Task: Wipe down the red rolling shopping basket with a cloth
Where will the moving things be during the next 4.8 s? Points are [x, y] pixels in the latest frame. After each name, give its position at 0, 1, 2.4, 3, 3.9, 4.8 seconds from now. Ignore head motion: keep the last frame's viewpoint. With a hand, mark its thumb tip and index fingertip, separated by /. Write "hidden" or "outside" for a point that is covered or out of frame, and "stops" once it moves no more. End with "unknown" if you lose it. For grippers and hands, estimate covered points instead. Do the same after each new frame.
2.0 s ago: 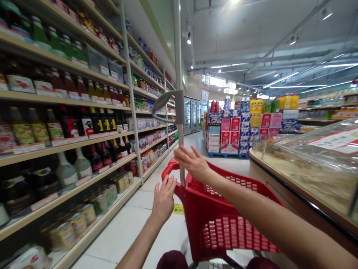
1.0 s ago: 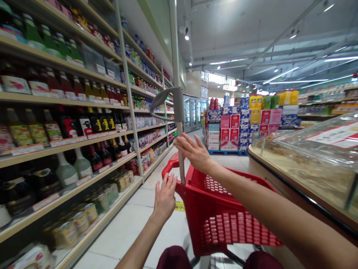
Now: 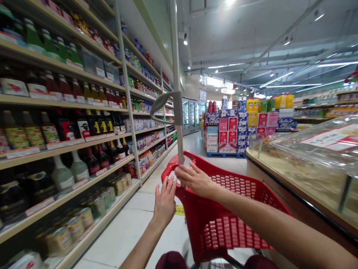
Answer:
red rolling shopping basket: [225, 205] [231, 206] [225, 199] [225, 197] [222, 198] [224, 201]
small white cloth: [179, 171] [192, 213] [244, 200] [284, 210] [251, 204] [225, 219]
left hand: [168, 199]/[177, 180] [173, 199]/[180, 180] [212, 214]/[213, 195] [217, 214]/[217, 195] [217, 218]/[218, 198] [207, 232]/[209, 211]
right hand: [185, 175]/[175, 169] [198, 222]/[188, 215] [253, 216]/[242, 198] [280, 224]/[274, 206] [261, 233]/[252, 213] [228, 226]/[218, 213]

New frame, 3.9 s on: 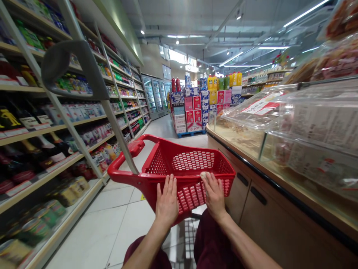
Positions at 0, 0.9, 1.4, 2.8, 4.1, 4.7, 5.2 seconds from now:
red rolling shopping basket: [179, 178] [181, 181] [183, 181] [180, 177] [179, 178] [174, 174] [169, 179]
small white cloth: [204, 176] [182, 196] [161, 187] [183, 173] [216, 170] [151, 170] [147, 154]
left hand: [175, 198]/[175, 180] [166, 214]/[167, 194] [150, 217]/[151, 196] [161, 193]/[163, 175] [162, 188]/[164, 173] [128, 184]/[127, 170] [145, 183]/[145, 172]
right hand: [211, 196]/[204, 183] [185, 201]/[175, 193] [170, 203]/[159, 194] [191, 184]/[181, 172] [220, 179]/[214, 169] [158, 176]/[152, 167] [156, 163]/[141, 160]

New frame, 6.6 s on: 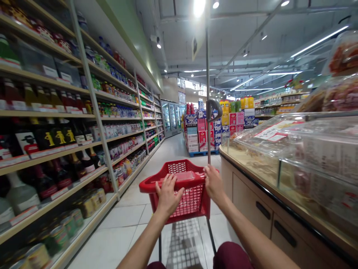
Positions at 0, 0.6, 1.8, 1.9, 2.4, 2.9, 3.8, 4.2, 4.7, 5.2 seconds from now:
red rolling shopping basket: [183, 191] [171, 191] [178, 193] [178, 193] [179, 194] [176, 194] [180, 195] stops
small white cloth: [206, 171] hidden [154, 186] [145, 184] [180, 181] [200, 185] [174, 179] [170, 179] [173, 179] [184, 181]
left hand: [180, 188]/[177, 177] [187, 187]/[184, 169] [155, 187]/[161, 177] [151, 186]/[155, 176] [173, 181]/[177, 174] [189, 180]/[193, 175] [179, 180]/[182, 176] [179, 178]/[181, 174] [179, 180]/[179, 173] [175, 184]/[179, 176]
right hand: [206, 177]/[200, 169] [184, 172]/[182, 164] [202, 180]/[198, 173] [201, 181]/[198, 173] [203, 181]/[199, 173] [204, 184]/[199, 174] [204, 186]/[202, 173] stops

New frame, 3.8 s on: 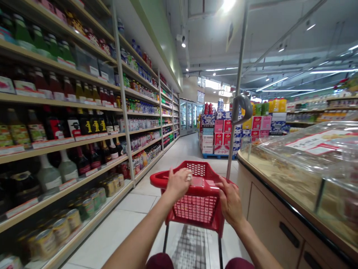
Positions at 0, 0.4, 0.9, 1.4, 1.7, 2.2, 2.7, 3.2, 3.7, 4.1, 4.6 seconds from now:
small white cloth: [189, 178] [186, 176] [188, 177] [199, 181] [164, 176] [206, 182] [189, 176] [199, 179] [209, 181] [188, 181] [158, 179]
left hand: [194, 180]/[197, 175] [194, 178]/[197, 174] [194, 180]/[195, 172] [190, 183]/[194, 175] [171, 178]/[172, 171] [198, 183]/[201, 176] [198, 179]/[198, 172] [199, 180]/[201, 175] [203, 185]/[207, 179] [184, 185]/[187, 179] [167, 182]/[168, 174]
right hand: [221, 190]/[219, 177] [222, 191]/[221, 177] [222, 189]/[220, 176] [223, 189]/[222, 176] [224, 189]/[223, 176] [229, 188]/[226, 176] stops

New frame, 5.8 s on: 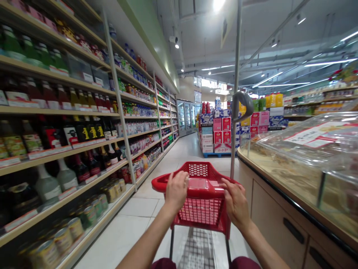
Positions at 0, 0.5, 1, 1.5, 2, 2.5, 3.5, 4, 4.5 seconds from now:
red rolling shopping basket: [198, 195] [197, 192] [194, 193] [194, 193] [192, 192] [192, 192] [192, 192] [190, 191] [189, 193]
small white cloth: [186, 179] [187, 186] [211, 185] [223, 177] [232, 185] [229, 181] [208, 184] [234, 179] [204, 181]
left hand: [189, 178]/[191, 174] [188, 194]/[186, 175] [186, 193]/[184, 178] [183, 192]/[182, 178] [182, 194]/[180, 178] [185, 194]/[183, 178] [190, 193]/[186, 179] [194, 193]/[188, 179] [193, 193]/[187, 179]
right hand: [226, 191]/[221, 181] [186, 186]/[186, 178] [213, 187]/[210, 181] [229, 175]/[224, 176] [232, 185]/[227, 180] [224, 187]/[219, 180] [216, 195]/[211, 190] [228, 189]/[223, 181] [216, 191]/[209, 185]

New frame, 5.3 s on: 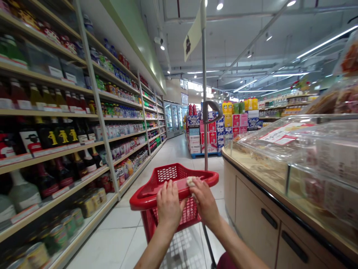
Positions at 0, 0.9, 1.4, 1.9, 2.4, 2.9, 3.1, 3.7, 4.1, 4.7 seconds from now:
red rolling shopping basket: [175, 198] [177, 198] [175, 197] [175, 200] [177, 198] [178, 205] [179, 208] stops
small white cloth: [190, 182] [194, 177] [183, 181] [196, 178] [220, 179] [210, 186] [238, 174] [212, 189] [213, 188] [239, 192]
left hand: [182, 196]/[176, 183] [181, 196]/[177, 182] [178, 199]/[171, 190] [190, 198]/[181, 193] [195, 202]/[186, 192] [188, 212]/[185, 198] [189, 218]/[188, 199] [194, 223]/[193, 201] [192, 225]/[193, 202] [189, 223]/[190, 201]
right hand: [200, 191]/[193, 185] [198, 187]/[193, 179] [191, 185]/[184, 180] [199, 184]/[193, 179] [218, 186]/[212, 181] [220, 191]/[214, 188] [231, 185]/[226, 181] [221, 194]/[215, 191] [219, 194]/[213, 191] [239, 204]/[233, 194]

